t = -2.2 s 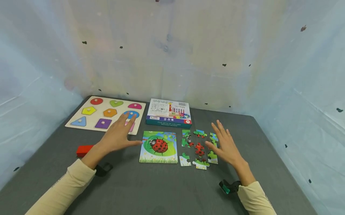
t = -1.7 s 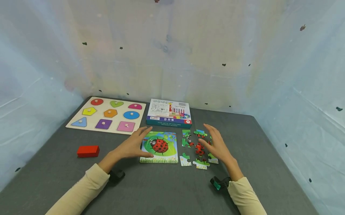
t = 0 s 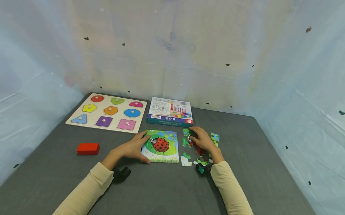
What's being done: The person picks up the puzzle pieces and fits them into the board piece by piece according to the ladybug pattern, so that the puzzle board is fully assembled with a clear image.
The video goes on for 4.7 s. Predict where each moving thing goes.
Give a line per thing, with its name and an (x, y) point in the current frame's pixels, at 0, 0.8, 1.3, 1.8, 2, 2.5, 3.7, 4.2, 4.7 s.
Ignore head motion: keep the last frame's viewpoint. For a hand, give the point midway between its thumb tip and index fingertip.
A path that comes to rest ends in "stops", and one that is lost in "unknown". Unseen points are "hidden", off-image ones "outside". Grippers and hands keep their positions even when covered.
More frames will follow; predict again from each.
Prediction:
green corner puzzle piece: (187, 133) (187, 131) (180, 129) (161, 130) (155, 134) (151, 135) stops
right hand: (187, 133) (187, 133) (179, 130) (161, 133) (156, 135) (151, 137) (150, 137) (161, 131) (194, 125)

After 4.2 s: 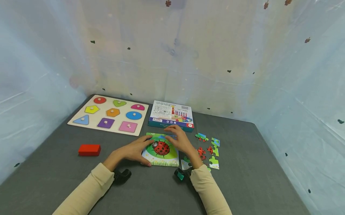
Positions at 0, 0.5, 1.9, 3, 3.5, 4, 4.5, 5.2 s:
blue and green edge puzzle piece: (202, 137) (202, 137) (198, 136) (162, 139) stops
right hand: (163, 134) (195, 129) (196, 137) (160, 140) (159, 141) (158, 141) (158, 146) (158, 147)

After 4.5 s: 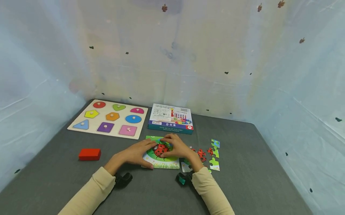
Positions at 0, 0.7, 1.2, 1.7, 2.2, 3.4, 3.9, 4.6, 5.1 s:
blue corner puzzle piece: (216, 143) (216, 143) (216, 143) (216, 143) (215, 143) (215, 143) (209, 139) (182, 141) (173, 142)
right hand: (158, 148) (158, 149) (171, 141) (207, 136) (213, 143) (212, 142) (206, 139) (178, 142) (169, 143)

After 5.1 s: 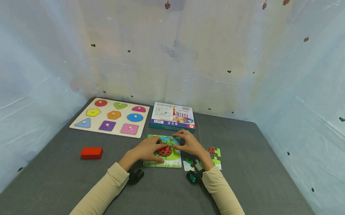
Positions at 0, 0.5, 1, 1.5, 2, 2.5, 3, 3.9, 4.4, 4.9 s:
ladybug head puzzle piece: (189, 148) (189, 148) (189, 148) (189, 148) (189, 148) (189, 148) (189, 148) (189, 148) (189, 148) (182, 144)
left hand: (164, 154) (164, 155) (165, 154) (165, 154) (164, 153) (158, 154) (152, 154) (149, 154) stops
right hand: (171, 142) (168, 144) (168, 145) (167, 144) (169, 151) (169, 152) (170, 151) (186, 144) (187, 149) (180, 145)

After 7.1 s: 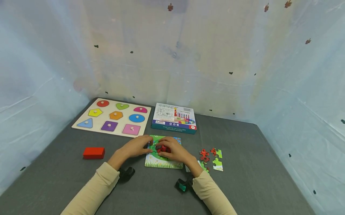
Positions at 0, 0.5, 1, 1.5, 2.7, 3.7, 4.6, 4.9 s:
red spotted puzzle piece: (204, 155) (204, 155) (204, 155) (204, 155) (204, 155) (205, 155) (196, 147) (185, 145)
left hand: (150, 149) (150, 150) (150, 151) (153, 153) (153, 161) stops
right hand: (155, 151) (156, 152) (156, 152) (156, 152) (204, 152) (203, 156) (194, 148) (183, 146)

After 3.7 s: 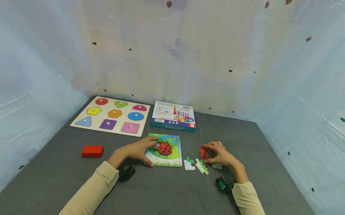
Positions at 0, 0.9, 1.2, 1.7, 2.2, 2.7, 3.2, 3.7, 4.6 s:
red spotted puzzle piece: (204, 153) (195, 145) (184, 143) (168, 146) (165, 148) stops
right hand: (202, 155) (193, 146) (182, 144) (167, 145) (162, 150) stops

